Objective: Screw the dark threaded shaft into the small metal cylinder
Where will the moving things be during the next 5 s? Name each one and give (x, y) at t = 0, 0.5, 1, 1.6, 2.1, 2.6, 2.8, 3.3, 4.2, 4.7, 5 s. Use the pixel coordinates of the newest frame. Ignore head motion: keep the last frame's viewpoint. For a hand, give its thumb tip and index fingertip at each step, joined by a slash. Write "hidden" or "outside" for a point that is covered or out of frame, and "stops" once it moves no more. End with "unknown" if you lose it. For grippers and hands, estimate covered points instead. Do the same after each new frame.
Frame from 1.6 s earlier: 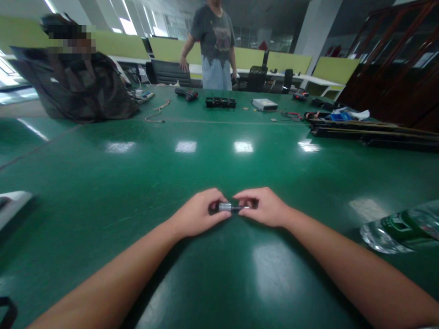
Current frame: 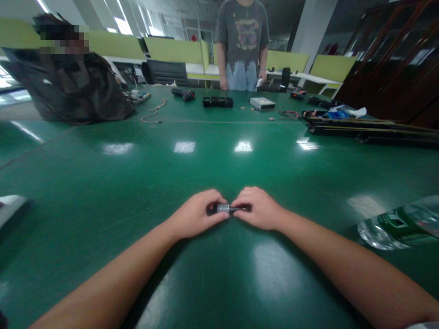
right hand: (234, 214)/(231, 212) (236, 214)/(232, 212) (238, 214)/(234, 212) (241, 213)/(237, 211) (243, 211)/(240, 210) (251, 204)/(247, 203) (251, 204)/(248, 203) (240, 215)/(230, 205) (235, 214)/(232, 208) stops

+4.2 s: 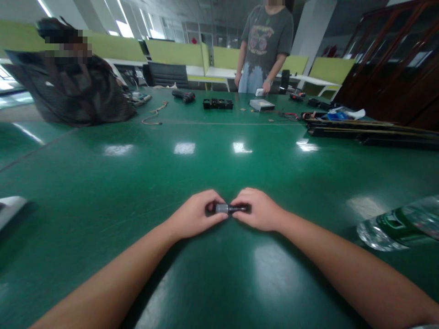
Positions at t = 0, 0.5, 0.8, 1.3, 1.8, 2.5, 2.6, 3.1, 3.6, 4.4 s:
right hand: (235, 216)/(232, 210) (233, 214)/(231, 211) (234, 214)/(231, 211) (237, 214)/(234, 212) (240, 213)/(236, 211) (243, 212)/(240, 211) (244, 212)/(240, 211) (252, 208)/(248, 208) (239, 216)/(230, 203) (234, 213)/(230, 210)

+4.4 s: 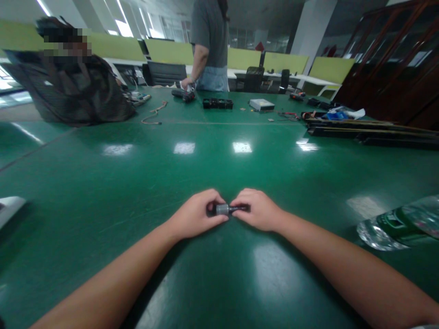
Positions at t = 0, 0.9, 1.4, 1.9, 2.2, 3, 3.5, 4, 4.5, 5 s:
right hand: (234, 213)/(230, 210) (234, 215)/(230, 212) (235, 215)/(233, 213) (240, 213)/(236, 211) (243, 212)/(239, 211) (248, 211)/(246, 210) (246, 214)/(233, 200) (236, 217)/(231, 209) (233, 214)/(231, 210) (235, 213)/(234, 211)

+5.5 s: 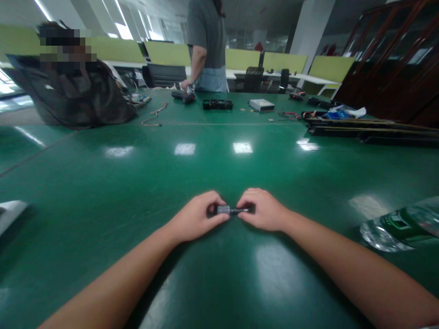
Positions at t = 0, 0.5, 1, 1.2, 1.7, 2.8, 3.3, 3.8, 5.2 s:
right hand: (241, 215)/(239, 212) (243, 215)/(242, 212) (246, 214)/(246, 212) (248, 213)/(248, 211) (253, 211)/(252, 210) (238, 215)/(235, 211) (236, 217)/(233, 213) (236, 217)/(235, 214) (245, 216)/(243, 213)

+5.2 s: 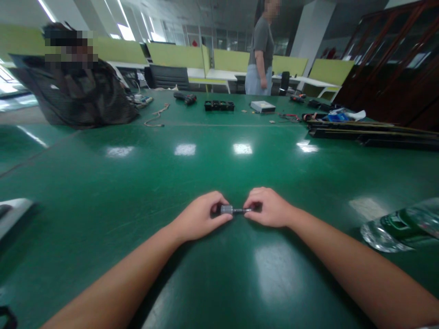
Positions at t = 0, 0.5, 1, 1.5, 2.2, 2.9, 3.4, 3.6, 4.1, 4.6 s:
right hand: (247, 215)/(245, 213) (253, 213)/(251, 210) (249, 214)/(248, 212) (243, 217)/(237, 209) (240, 216)/(237, 213) (241, 216)/(239, 214) (243, 216)/(241, 213) (244, 216)/(242, 214) (247, 216)/(245, 214) (250, 215)/(248, 214)

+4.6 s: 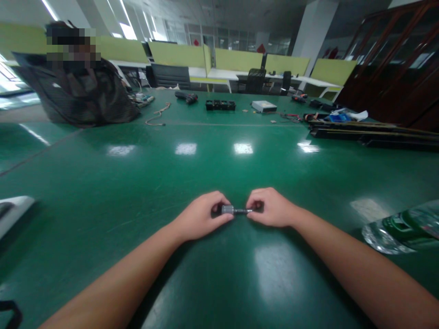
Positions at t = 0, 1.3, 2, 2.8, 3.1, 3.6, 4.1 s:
right hand: (251, 215)/(249, 213) (260, 212)/(258, 211) (248, 215)/(237, 201) (239, 215)/(238, 213) stops

